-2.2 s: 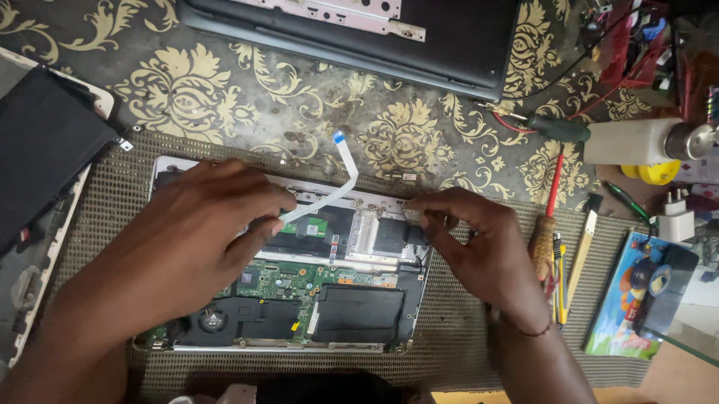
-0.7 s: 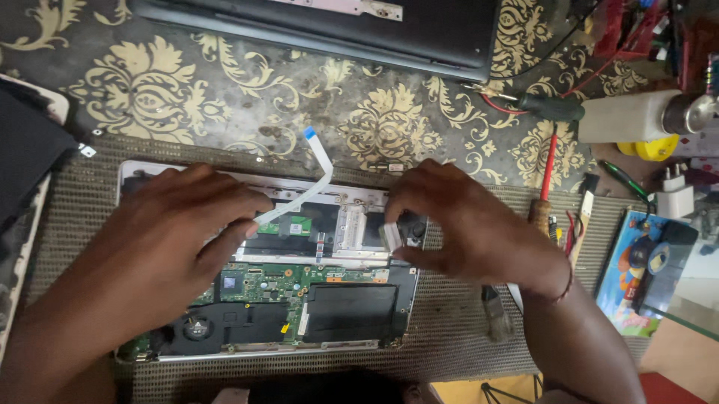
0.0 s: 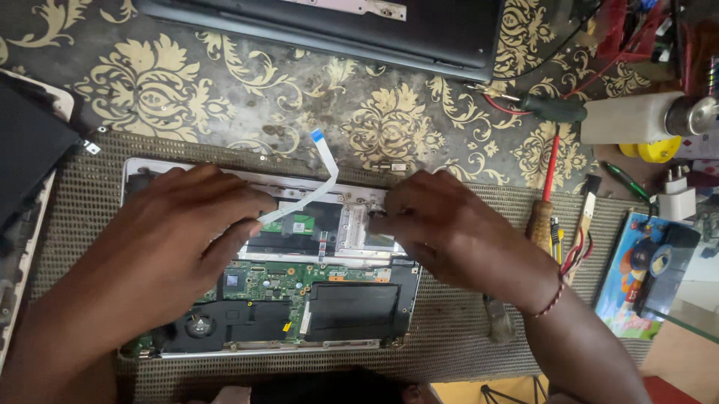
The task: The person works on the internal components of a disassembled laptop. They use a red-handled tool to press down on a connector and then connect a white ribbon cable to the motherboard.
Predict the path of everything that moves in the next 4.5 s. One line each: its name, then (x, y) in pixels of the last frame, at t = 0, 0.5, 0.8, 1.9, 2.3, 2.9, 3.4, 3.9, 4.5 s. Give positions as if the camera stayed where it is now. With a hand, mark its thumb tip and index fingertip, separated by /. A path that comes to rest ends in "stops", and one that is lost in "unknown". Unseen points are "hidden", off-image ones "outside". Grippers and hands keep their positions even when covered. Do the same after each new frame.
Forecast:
white ribbon cable with blue ends: (283, 211) (283, 212) (280, 212) (283, 217) (283, 208) (275, 211) (292, 195) (282, 203) (275, 201)
small wireless card with white label: (379, 238) (379, 249) (381, 245) (402, 203) (401, 207) (380, 220) stops
left hand: (254, 231)/(272, 209) (250, 234)/(271, 210) (249, 232)/(270, 209) (251, 235)/(265, 230) (254, 226)/(274, 201) (235, 229)/(267, 209) (245, 217)/(278, 186) (233, 216)/(269, 185) (233, 221)/(254, 203)
right hand: (395, 233)/(374, 230) (381, 260)/(367, 242) (389, 266)/(370, 239) (398, 224)/(398, 184) (399, 227)/(398, 191) (384, 235)/(374, 210) (373, 227)/(370, 203) (375, 224)/(373, 197) (377, 222)/(369, 196)

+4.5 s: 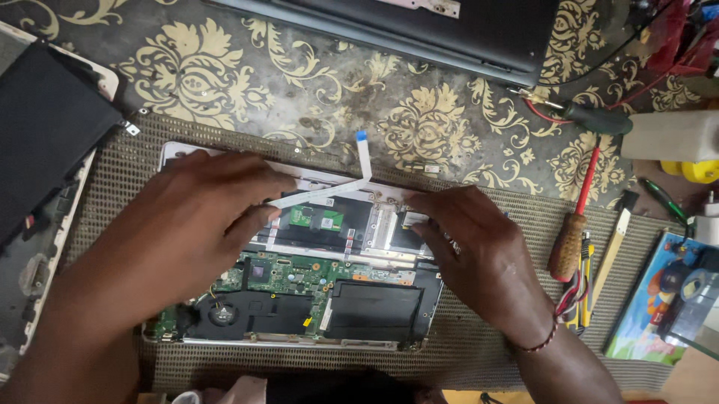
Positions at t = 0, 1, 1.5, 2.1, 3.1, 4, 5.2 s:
left hand: (269, 214)/(290, 197) (376, 268)/(405, 214) (379, 276)/(408, 220) (381, 272)/(406, 217) (383, 271)/(407, 215) (377, 277)/(407, 217) (357, 273)/(404, 208)
right hand: (412, 226)/(408, 199) (428, 228)/(424, 203) (421, 233)/(429, 206) (419, 227)/(430, 209) (424, 220)/(432, 211) (421, 224)/(425, 201) (424, 222)/(432, 209)

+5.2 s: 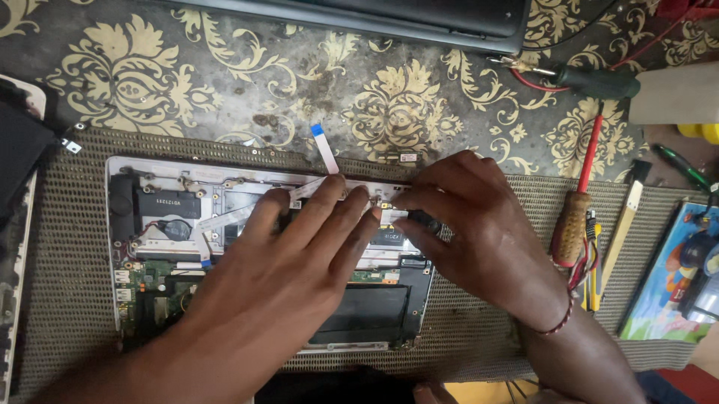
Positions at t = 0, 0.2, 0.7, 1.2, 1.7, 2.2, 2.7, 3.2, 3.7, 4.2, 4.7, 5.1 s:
small wireless card with white label: (393, 217) (393, 217) (406, 226) (371, 244) (350, 256) (355, 257) (358, 252) (348, 257) hidden hidden hidden hidden
left hand: (325, 280)/(367, 207) (331, 302)/(365, 240) (353, 304)/(352, 257) (337, 319)/(336, 275) (325, 335)/(322, 291) (332, 351)/(325, 297) (339, 340)/(332, 291) (342, 348)/(335, 290) (340, 347)/(333, 289) (340, 346)/(333, 289) (339, 346)/(334, 288) (342, 350)/(337, 284)
right hand: (391, 221)/(399, 206) (390, 220)/(395, 205) (398, 231)/(402, 222) (381, 243)/(369, 234) (356, 258)/(348, 247) (367, 259)/(356, 248) (375, 260)/(360, 242) (362, 260)/(339, 247) (388, 269)/(340, 259) (365, 257)/(349, 257) (361, 273)/(351, 262) (376, 270)/(348, 260)

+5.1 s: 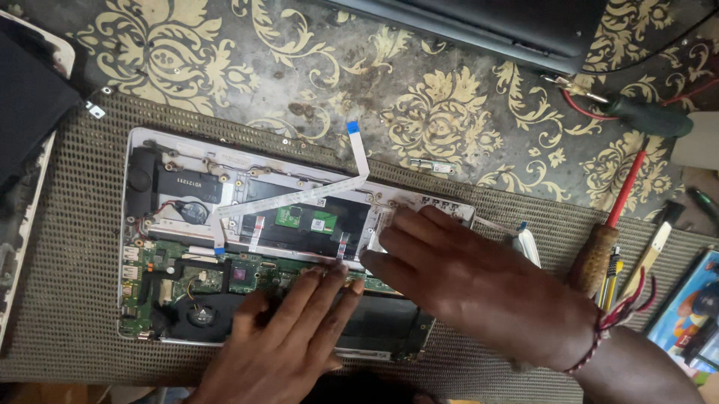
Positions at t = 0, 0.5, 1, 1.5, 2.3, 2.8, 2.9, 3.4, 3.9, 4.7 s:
left hand: (348, 354)/(354, 286) (343, 340)/(356, 283) (348, 326)/(363, 280) (348, 326)/(364, 277) (350, 326)/(365, 277) (357, 339)/(363, 280) (354, 342)/(362, 282) (349, 342)/(362, 282) (348, 346)/(363, 283) (352, 346)/(370, 286)
right hand: (402, 278)/(373, 265) (398, 262)/(385, 257) (397, 259)/(384, 249) (397, 254)/(384, 239) (395, 252)/(376, 252) (392, 253)/(392, 263) (394, 258)/(395, 267) (396, 262)/(382, 272) (401, 263)/(377, 273) (424, 245)/(404, 245)

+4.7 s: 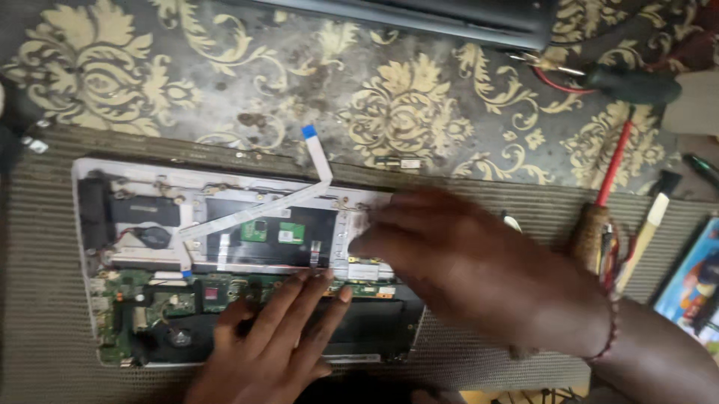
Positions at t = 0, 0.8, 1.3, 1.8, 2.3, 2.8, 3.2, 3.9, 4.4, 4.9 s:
left hand: (335, 353)/(344, 293) (363, 378)/(361, 307) (374, 384)/(361, 310) (361, 398)/(348, 325) outside/(344, 323) (367, 400)/(347, 329) outside/(336, 357) (105, 382)/(75, 358) (87, 376)/(58, 345) (64, 373)/(26, 340)
right hand: (383, 251)/(358, 255) (435, 381)/(433, 358) (432, 348)/(414, 326) (416, 381)/(417, 361) (412, 380)/(412, 358) (423, 356)/(420, 340) (348, 318)/(332, 305) (195, 257)/(160, 259) (262, 178)/(226, 182) (273, 146)/(260, 135)

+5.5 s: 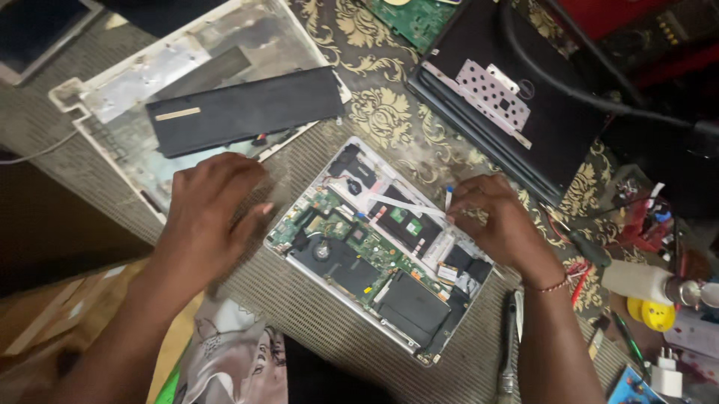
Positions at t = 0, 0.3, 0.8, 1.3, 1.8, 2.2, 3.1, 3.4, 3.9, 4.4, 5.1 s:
white ribbon cable with blue ends: (404, 205) (404, 206) (434, 186) (475, 185) (485, 184) stops
small narrow circuit board strip: (480, 228) (480, 228) (480, 228) (480, 228) (480, 228) (480, 228) hidden hidden (470, 240) (474, 244) (472, 251)
left hand: (270, 206)/(266, 177) (259, 208)/(254, 179) (251, 219)/(250, 190) (281, 222)/(282, 188) (300, 204)/(308, 169) (332, 205)/(342, 172) (440, 228)/(467, 199) (426, 226)/(482, 212) (418, 237)/(472, 222) (440, 237)/(473, 221) (435, 238)/(476, 221)
right hand: (451, 223)/(446, 217) (444, 224)/(439, 205) (463, 221)/(465, 218) (493, 228)/(495, 225) (515, 278)/(521, 259) (515, 282)/(519, 280) (499, 225)/(500, 225) (499, 229)/(504, 225) (489, 245)/(490, 233) (500, 245)/(501, 232) (495, 251)/(497, 238)

